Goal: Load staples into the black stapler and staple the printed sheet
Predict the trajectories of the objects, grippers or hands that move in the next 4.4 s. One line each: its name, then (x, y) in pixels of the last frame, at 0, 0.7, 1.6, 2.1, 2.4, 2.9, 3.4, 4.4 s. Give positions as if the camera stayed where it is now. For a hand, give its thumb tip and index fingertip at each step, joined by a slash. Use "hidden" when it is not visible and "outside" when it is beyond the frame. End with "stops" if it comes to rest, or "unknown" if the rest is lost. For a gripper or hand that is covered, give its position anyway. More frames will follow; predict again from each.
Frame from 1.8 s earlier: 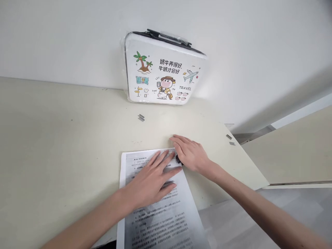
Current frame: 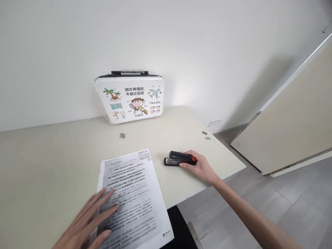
black stapler: (180, 159) (187, 152) (182, 152) (143, 151) (140, 152) (141, 152) (141, 152) (137, 154)
printed paper sheet: (132, 199) (172, 149) (187, 144) stops
strip of staples: hidden hidden hidden hidden hidden hidden (119, 158) (110, 160)
left hand: (105, 230)/(116, 207) (171, 169)/(169, 150) (142, 156)/(145, 151) (121, 151)/(125, 153) (120, 151)/(123, 152) (114, 148)/(116, 149) (104, 146)/(108, 148) (111, 151)/(115, 151)
right hand: (182, 164)/(182, 159) (191, 156)/(190, 151) (183, 156)/(184, 151) (143, 154)/(146, 148) (140, 156)/(143, 149) (151, 143)/(147, 144) (145, 149)/(144, 148) (149, 156)/(137, 157)

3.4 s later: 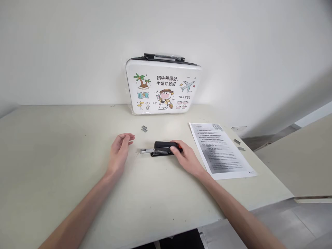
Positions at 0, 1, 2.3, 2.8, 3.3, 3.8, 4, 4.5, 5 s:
black stapler: (167, 148) (166, 152) (134, 134) (135, 131) (135, 131) (135, 131) (135, 131) (136, 129) (129, 130)
printed paper sheet: (218, 149) (218, 149) (218, 149) (218, 149) (218, 149) (218, 149) (218, 149) (221, 149) (215, 163)
strip of staples: (144, 151) (135, 151) (131, 152) (143, 152) (242, 147) (246, 152) stops
left hand: (129, 135)/(132, 137) (135, 142)/(140, 142) (127, 142)/(132, 143) (137, 143)/(148, 143) (140, 140)/(149, 140) (142, 140)/(149, 140) (149, 143)/(153, 145) (151, 137)/(148, 128) (154, 144)/(153, 131)
right hand: (173, 147)/(171, 144) (179, 156)/(168, 156) (135, 137)/(139, 133) (145, 154)/(145, 152) (246, 150)/(246, 149) (253, 163)/(251, 159) (236, 170)/(232, 163) (229, 171)/(228, 160) (222, 185)/(216, 176)

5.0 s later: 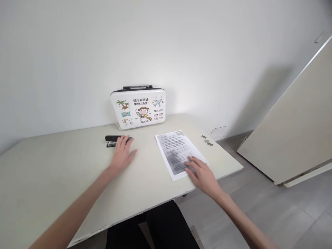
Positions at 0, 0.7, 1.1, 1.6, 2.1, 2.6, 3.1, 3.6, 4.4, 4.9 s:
black stapler: (116, 141) (116, 144) (116, 142) (115, 140) (168, 165) (175, 168) stops
printed paper sheet: (178, 153) (116, 186) (116, 183) stops
left hand: (136, 149)/(135, 139) (116, 179)/(119, 166) (112, 147)/(113, 140) (115, 139)/(114, 139) (166, 164)/(164, 160) (163, 173)/(158, 156) (154, 178)/(153, 168) (159, 177)/(156, 176) (131, 139)/(132, 139) (131, 140)/(129, 141)
right hand: (187, 169)/(184, 164) (180, 166)/(177, 163) (180, 167)/(177, 165) (180, 166)/(177, 165) (188, 157)/(181, 161) (188, 158)/(181, 162) (188, 158)/(181, 160) (177, 170)/(178, 161) stops

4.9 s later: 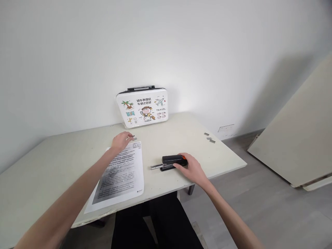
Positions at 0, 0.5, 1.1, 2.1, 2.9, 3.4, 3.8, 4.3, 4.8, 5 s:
printed paper sheet: (117, 174) (117, 174) (117, 174) (117, 174) (117, 174) (117, 174) (117, 174) (117, 174) (120, 174) (121, 181)
strip of staples: (132, 136) (150, 159) (155, 166) (158, 167) (158, 167) hidden hidden hidden hidden hidden
left hand: (135, 137)/(134, 138) (149, 163)/(155, 160) (148, 167)/(156, 165) (157, 167)/(159, 167) (155, 168)/(157, 166) (153, 170)/(154, 169) (161, 173)/(160, 173) (167, 171)/(163, 167) (127, 145)/(124, 145) (129, 150)/(126, 150)

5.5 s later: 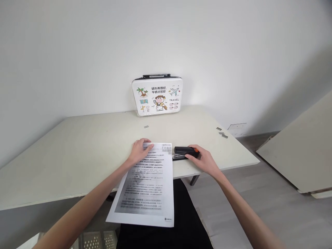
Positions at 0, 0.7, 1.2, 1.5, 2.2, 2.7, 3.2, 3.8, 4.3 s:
printed paper sheet: (147, 180) (150, 185) (154, 190) (155, 190) (155, 190) (156, 189) (155, 191) (154, 192) (145, 189)
left hand: (152, 145)/(150, 143) (170, 171)/(176, 161) (173, 173)/(179, 163) stops
right hand: (187, 154)/(188, 150) (178, 139)/(177, 141) (171, 138)/(172, 145) (171, 140)/(173, 147) (171, 142)/(173, 147) (172, 143)/(173, 148) (173, 144)/(173, 148) (170, 143)/(169, 143) (186, 156)/(186, 150)

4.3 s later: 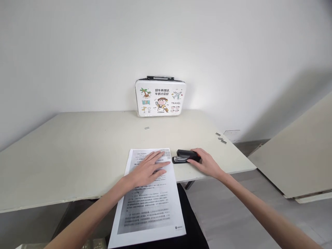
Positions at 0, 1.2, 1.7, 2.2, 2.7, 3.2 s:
black stapler: (187, 156) (201, 143) (203, 142) (197, 145) (162, 158) (160, 159)
printed paper sheet: (148, 194) (180, 151) (201, 136) (200, 140) stops
left hand: (165, 172)/(170, 164) (175, 162)/(173, 149) (198, 147)/(195, 136) (169, 165)/(170, 152) (142, 156)/(141, 151) (136, 155)/(137, 152)
right hand: (189, 160)/(189, 154) (203, 146)/(202, 145) (205, 145)/(205, 143) (201, 147)/(201, 146) (164, 161)/(165, 156) (172, 152)/(166, 152)

